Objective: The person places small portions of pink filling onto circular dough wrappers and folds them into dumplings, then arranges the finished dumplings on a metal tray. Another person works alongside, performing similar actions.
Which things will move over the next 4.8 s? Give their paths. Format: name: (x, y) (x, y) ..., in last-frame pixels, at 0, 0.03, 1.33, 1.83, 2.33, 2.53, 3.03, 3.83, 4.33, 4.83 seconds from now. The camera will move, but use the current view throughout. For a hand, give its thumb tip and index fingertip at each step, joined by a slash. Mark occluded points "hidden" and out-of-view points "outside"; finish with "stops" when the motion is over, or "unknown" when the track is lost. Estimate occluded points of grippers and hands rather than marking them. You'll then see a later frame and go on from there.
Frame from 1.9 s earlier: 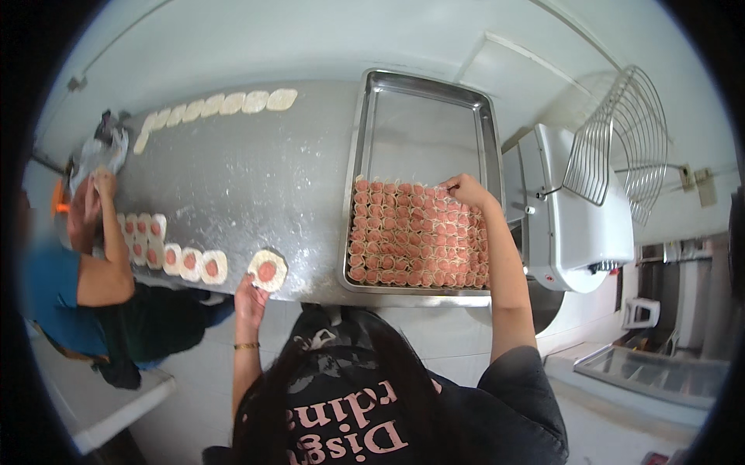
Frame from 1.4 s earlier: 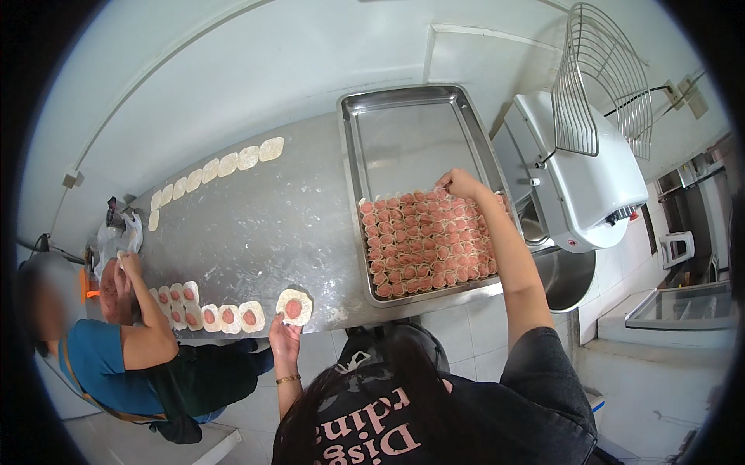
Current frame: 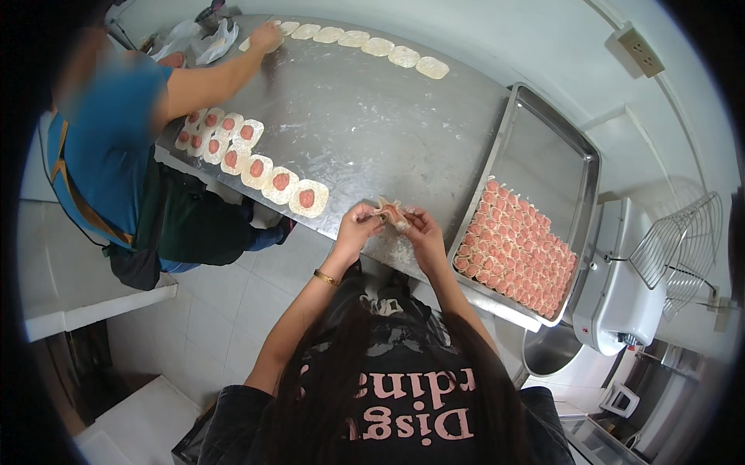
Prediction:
dough wrapper with pink filling: (391, 214) (393, 215) (399, 228) (403, 232) (405, 228) (408, 228) (407, 226) (562, 212) (552, 221) (554, 225)
left hand: (380, 219)/(381, 208) (380, 218)/(381, 206) (396, 240)/(395, 228) (398, 240)/(396, 228) (405, 237)/(400, 228) (403, 237)/(399, 228) (402, 234)/(400, 222) (285, 212)/(276, 210) stops
right hand: (402, 224)/(403, 211) (403, 224)/(403, 211) (410, 234)/(404, 225) (415, 235)/(407, 221) (419, 235)/(412, 220) (417, 232)/(412, 219) (414, 231)/(410, 218) (554, 214)/(559, 204) (546, 223)/(545, 213) (547, 227)/(546, 217)

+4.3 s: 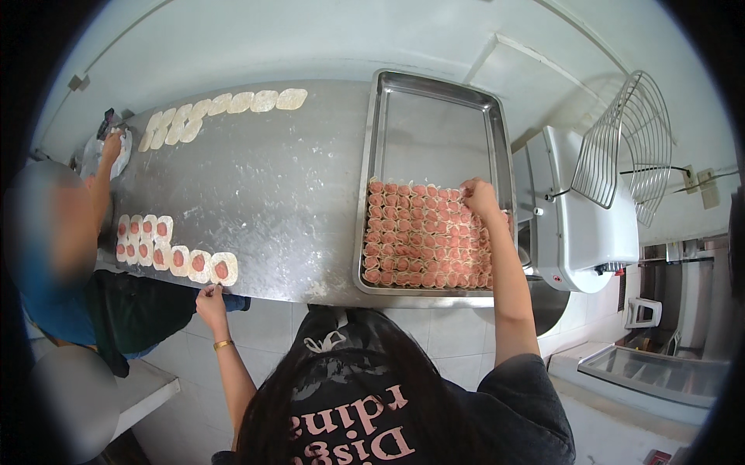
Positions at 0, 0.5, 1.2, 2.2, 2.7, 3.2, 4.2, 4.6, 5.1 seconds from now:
dough wrapper with pink filling: (467, 193) (469, 196) (460, 194) (453, 186) (463, 199) stops
dough wrapper with pink filling: (222, 269) (223, 269) (222, 269) (230, 266) (283, 255) (291, 262) (297, 267) (302, 271) (304, 270)
left hand: (217, 286)/(213, 288) (218, 285)/(214, 288) (207, 278)/(206, 276) (222, 272)/(228, 263) (274, 254)/(281, 244) (290, 266)/(289, 254) (300, 275)/(294, 268) (308, 276)/(303, 266) (309, 277)/(302, 269)
right hand: (467, 197)/(462, 187) (468, 200)/(464, 191) (462, 196)/(451, 188) (468, 186)/(456, 172) (305, 240)/(300, 240) (309, 259)/(305, 250) (321, 269)/(311, 247) (325, 265)/(314, 250) (330, 267)/(317, 256)

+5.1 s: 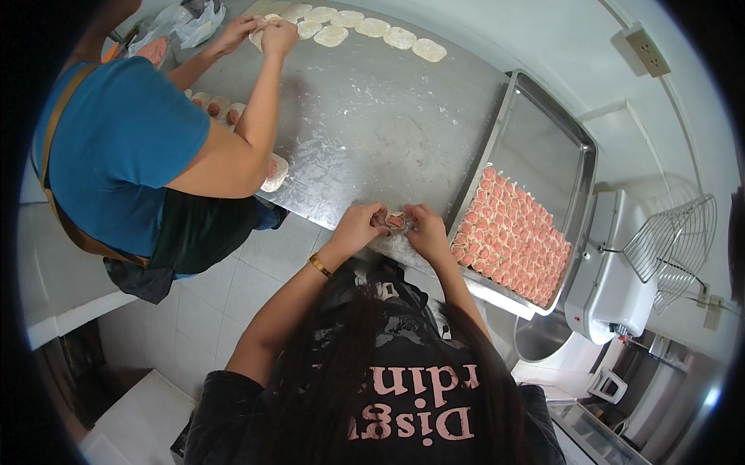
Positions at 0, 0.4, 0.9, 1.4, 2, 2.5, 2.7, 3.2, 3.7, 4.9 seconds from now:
dough wrapper with pink filling: (395, 220) (399, 220) (393, 218) (397, 217) (398, 217) (471, 208) (553, 209) (550, 218) (551, 221) hidden
dough wrapper with pink filling: (275, 171) (275, 171) (275, 171) (275, 171) (270, 169) (267, 168) (268, 184) (296, 191) (296, 192) (357, 178)
left hand: (389, 228)/(384, 217) (392, 227)/(387, 217) (392, 228)/(388, 217) (391, 227)/(389, 216) (358, 218)/(354, 210) (260, 188)/(251, 188) (260, 187)/(253, 188) (285, 206)/(279, 203) (287, 206)/(280, 202) (330, 175)/(340, 164)
right hand: (410, 225)/(403, 210) (411, 225)/(403, 209) (406, 224)/(401, 209) (412, 223)/(404, 205) (405, 228)/(399, 206) (469, 216)/(474, 199) (546, 214)/(554, 201) (550, 224)/(548, 212) (551, 226)/(547, 213) (528, 186)/(526, 178)

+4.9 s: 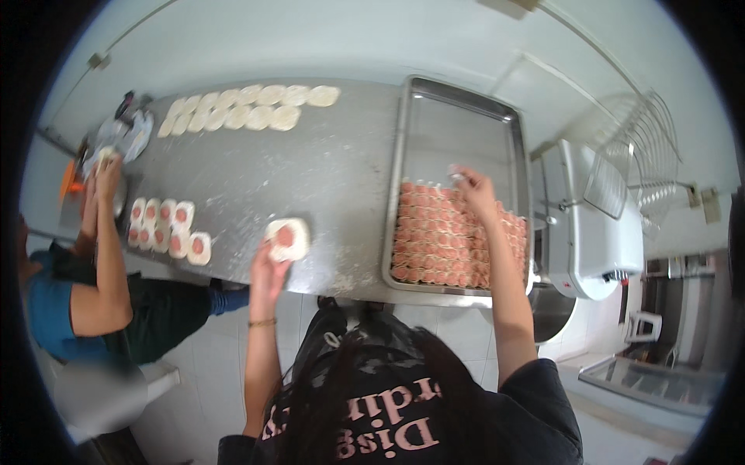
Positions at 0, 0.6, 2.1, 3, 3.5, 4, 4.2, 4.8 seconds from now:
dough wrapper with pink filling: (286, 238) (323, 245) (327, 244) (337, 263) (336, 262) (334, 260) (337, 262) (341, 256)
left hand: (268, 243)/(275, 230) (308, 244)/(311, 237) (318, 253)/(315, 243) (339, 269)/(331, 258) (343, 267)/(333, 261) (339, 269)/(334, 259) (338, 269)/(333, 259) (341, 262)/(335, 254)
right hand: (454, 182)/(450, 175) (341, 238)/(339, 237) (342, 250)/(340, 241) (354, 262)/(344, 252) (355, 263)/(344, 251) (350, 260)/(341, 251) (354, 260)/(345, 251) (359, 255)/(350, 243)

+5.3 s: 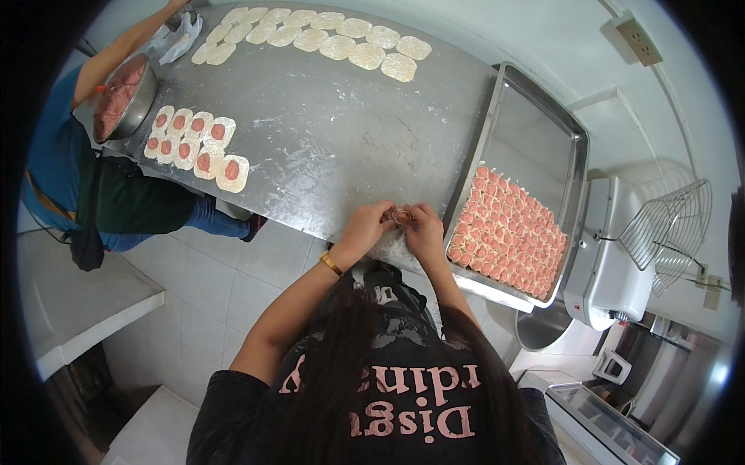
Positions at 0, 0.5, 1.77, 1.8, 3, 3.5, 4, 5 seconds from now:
dough wrapper with pink filling: (400, 216) (400, 216) (544, 216) (545, 215) (549, 215) hidden hidden hidden
dough wrapper with pink filling: (232, 172) (232, 172) (280, 203) (283, 204) (350, 203) (416, 193) (389, 202) (394, 210)
left hand: (395, 223)/(392, 211) (289, 204)/(283, 200) (255, 207)/(263, 199) (258, 210)/(265, 201) (327, 206)/(331, 194) (391, 189)/(402, 178) (370, 200)/(376, 192) (378, 212)/(379, 204)
right hand: (408, 223)/(406, 205) (401, 224)/(399, 204) (546, 218)/(544, 207) (547, 220)/(544, 208) (555, 219)/(546, 209) (479, 194)/(472, 184) (407, 212)/(405, 204) (398, 222)/(405, 205)

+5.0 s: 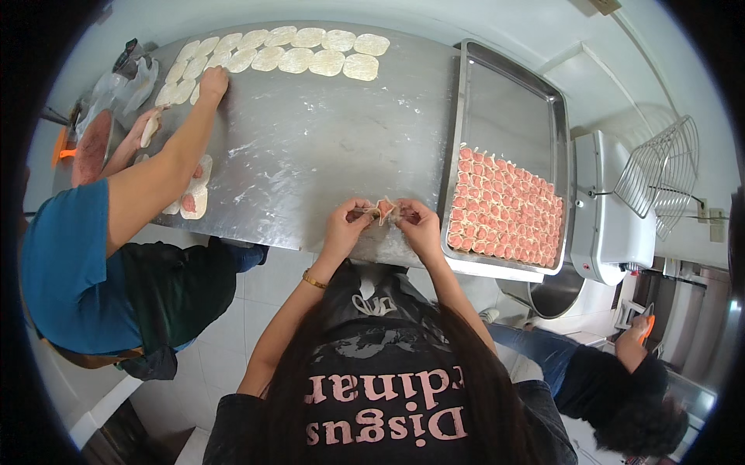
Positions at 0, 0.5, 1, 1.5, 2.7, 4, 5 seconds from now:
dough wrapper with pink filling: (385, 210) (388, 220) (390, 222) (373, 218) (392, 219) (554, 183) (545, 190)
dough wrapper with pink filling: (192, 202) (192, 202) (192, 202) (192, 202) (192, 202) (192, 202) (215, 208)
left hand: (370, 216)/(369, 207) (385, 227)/(380, 213) (393, 228)/(385, 220) (375, 223)/(371, 214) (386, 226)/(387, 213) (182, 208)/(175, 223) (211, 217)/(205, 222)
right hand: (393, 221)/(396, 203) (401, 225)/(398, 206) (402, 225)/(396, 213) (386, 221)/(383, 216) (403, 225)/(397, 208) (555, 183)/(554, 175) (547, 194)/(543, 185)

